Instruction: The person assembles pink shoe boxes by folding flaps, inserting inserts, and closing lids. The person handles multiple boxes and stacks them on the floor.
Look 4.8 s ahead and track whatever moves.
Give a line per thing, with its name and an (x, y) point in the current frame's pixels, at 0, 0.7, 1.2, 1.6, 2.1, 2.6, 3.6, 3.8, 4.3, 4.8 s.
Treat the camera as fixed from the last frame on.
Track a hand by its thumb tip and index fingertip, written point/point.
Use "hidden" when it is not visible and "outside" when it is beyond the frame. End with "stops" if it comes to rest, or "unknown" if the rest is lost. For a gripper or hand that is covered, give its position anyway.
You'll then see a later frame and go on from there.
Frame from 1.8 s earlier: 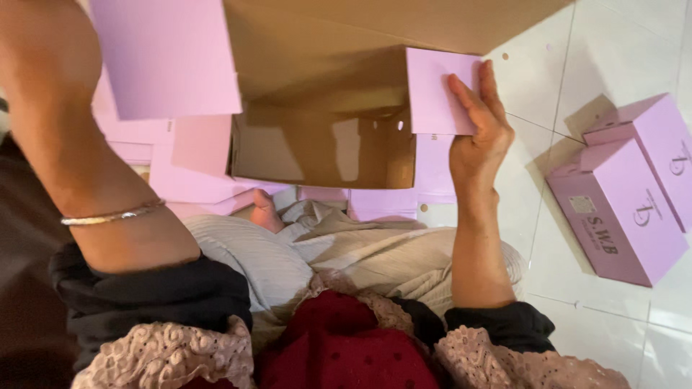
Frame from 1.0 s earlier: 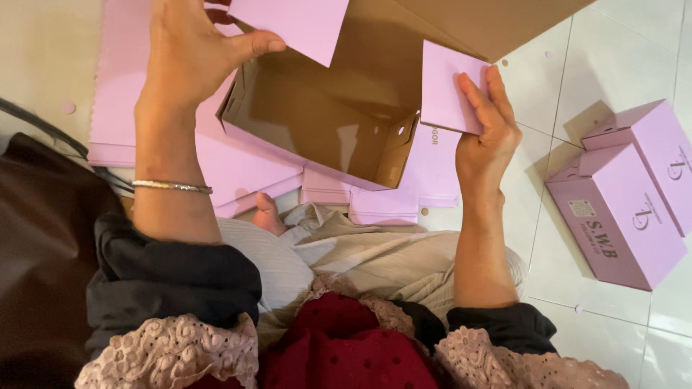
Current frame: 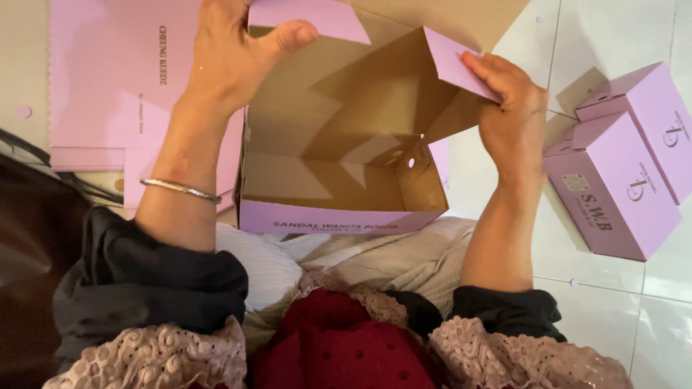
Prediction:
pink shoe box with hinged lid: (351, 124) (352, 126) (349, 128) (350, 128) (348, 126) (346, 127) (341, 127) (335, 120) (333, 119) (338, 115)
left hand: (312, 33)/outside (307, 48)/outside (301, 68)/outside (294, 76)/outside (290, 78)/(271, 1) (294, 67)/(275, 10) (254, 36)/(244, 40) (235, 53)/(225, 57) (225, 35)/(211, 42) (229, 29)/(218, 5)
right hand: (495, 105)/(470, 54) (472, 104)/(467, 62) (489, 102)/(471, 70) (496, 87)/(468, 75) (486, 94)/(476, 66) (484, 94)/(517, 29) (474, 91)/(486, 71) (467, 74)/(472, 75) (458, 80)/(463, 79) (443, 94)/(447, 87)

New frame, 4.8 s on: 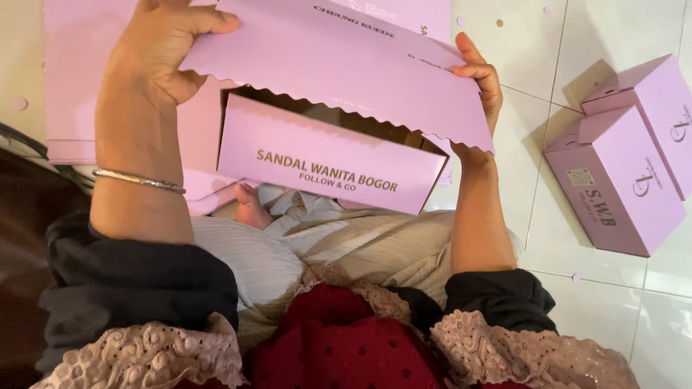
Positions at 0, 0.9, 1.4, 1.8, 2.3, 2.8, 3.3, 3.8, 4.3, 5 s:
pink shoe box with hinged lid: (341, 106) (340, 91) (340, 97) (333, 115) (331, 121) (332, 126) (334, 136) (339, 140) (338, 134) (346, 94)
left hand: (227, 15)/outside (251, 41)/outside (276, 53)/outside (273, 58)/(245, 18) (269, 53)/outside (261, 66)/(257, 25) (272, 77)/(271, 21) (280, 71)/(284, 42) (322, 69)/(331, 56) (322, 50)/(342, 34)
right hand: (449, 84)/(454, 78) (450, 136)/(473, 47) (418, 146)/(454, 57) (419, 136)/(444, 75) (410, 131)/(435, 92) (399, 138)/(432, 101) (416, 130)/(443, 106) (411, 125)/(425, 99) (420, 117)/(414, 81) (439, 95)/(428, 61)

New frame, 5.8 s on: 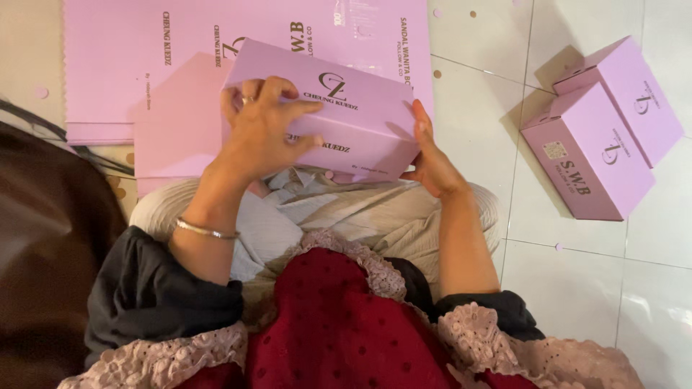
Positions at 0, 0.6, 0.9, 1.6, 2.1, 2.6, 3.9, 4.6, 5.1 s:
pink shoe box with hinged lid: (324, 113) (331, 103) (332, 101) (336, 109) (319, 99) (315, 80) (307, 96) stops
left hand: (312, 136)/(306, 103) (240, 51)/(240, 83) (242, 43)/(246, 86) (255, 83)/(248, 99) (322, 141)/(369, 99) (316, 111)/(369, 33) (312, 123)/(371, 71) (328, 125)/(362, 107) (325, 121)/(365, 110)
right hand: (416, 126)/(417, 106) (433, 109)/(415, 116) (444, 100)/(414, 115) (429, 112)/(419, 117) (431, 121)/(405, 124) (392, 135)/(391, 123) (381, 133)/(381, 121) (402, 138)/(388, 122) (396, 113)/(404, 99)

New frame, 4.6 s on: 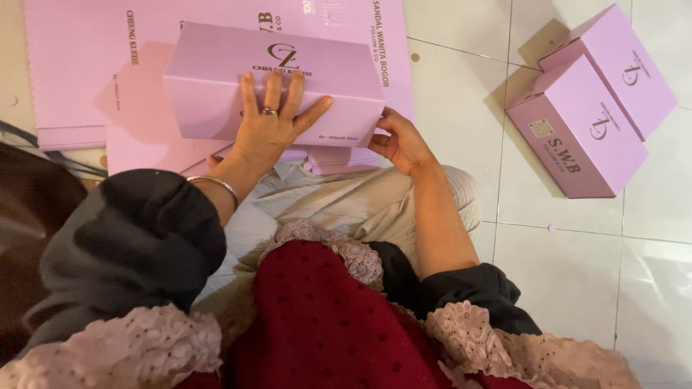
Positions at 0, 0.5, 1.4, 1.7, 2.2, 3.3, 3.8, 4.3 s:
pink shoe box with hinged lid: (276, 86) (281, 84) (307, 73) (335, 64) (324, 40) (330, 33) (333, 64) (319, 77)
left hand: (302, 114)/(331, 92) (300, 110)/(334, 95) (206, 41)/(225, 65) (216, 43)/(238, 52) (241, 45)/(228, 9) (246, 64)/(249, 4) (257, 44)/(257, 9) (233, 35)/(250, 43)
right hand: (380, 122)/(366, 108) (369, 96)/(382, 83) (368, 97)/(384, 54) (334, 133)/(321, 52) (340, 83)/outside (349, 6)/outside (332, 103)/(319, 28) (317, 115)/(312, 74)

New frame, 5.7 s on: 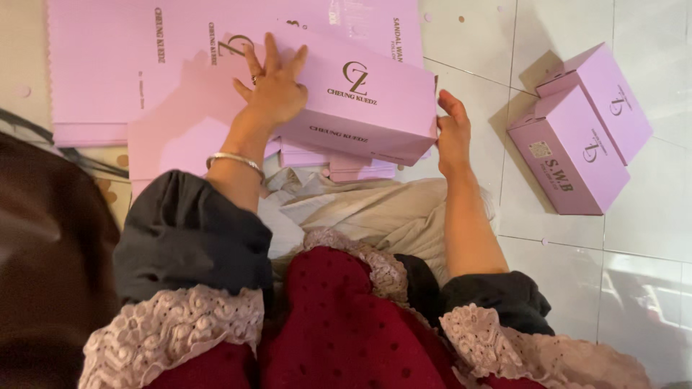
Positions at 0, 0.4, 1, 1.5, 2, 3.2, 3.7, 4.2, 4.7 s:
pink shoe box with hinged lid: (346, 95) (348, 92) (402, 57) (432, 55) (406, 96) (373, 80) (352, 84) (366, 86) (307, 349)
left hand: (301, 94)/(306, 45) (337, 153)/(400, 113) (412, 95)/(480, 18) (460, 68)/(490, 18) (424, 125)/(474, 95) (383, 108)/(428, 99) (339, 71)/(316, 25) (270, 53)/(270, 55) outside
right hand: (441, 117)/(444, 87) (438, 100)/(441, 77) (452, 97)/(449, 81) (468, 97)/(470, 74) (494, 96)/(466, 92) (464, 98)/(447, 87) (454, 106)/(438, 89) (461, 121)/(434, 112) (456, 261)/(414, 232)

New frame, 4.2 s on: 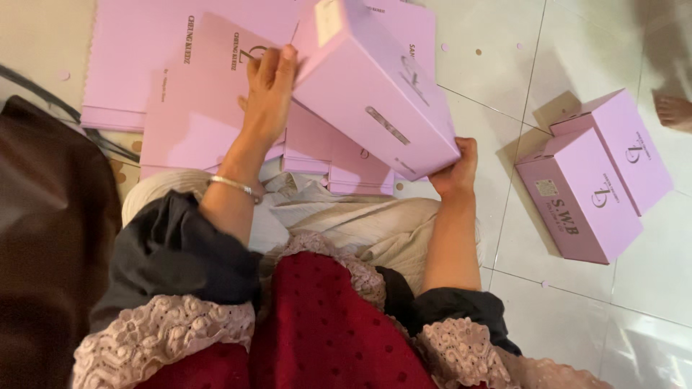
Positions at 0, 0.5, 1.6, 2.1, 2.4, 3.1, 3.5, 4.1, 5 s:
pink shoe box with hinged lid: (373, 92) (278, 289) (355, 360) (388, 344) (405, 331) (369, 288) (332, 261) (264, 268) (278, 186)
left hand: (290, 51)/(292, 55) (145, 351)/(51, 194) (329, 349)/(303, 232) (344, 357)/(337, 244) (360, 354)/(358, 241) (347, 254)/(325, 163) (296, 209)/(276, 127) (225, 202)/(206, 116) (222, 165)/(199, 108)
right hand: (460, 135)/(437, 125) (428, 249)/(395, 221) outside outside/(613, 356) outside/(636, 324) (372, 373)/(452, 348) (316, 366)/(399, 298) outside/(227, 361) (344, 184)/(383, 117)

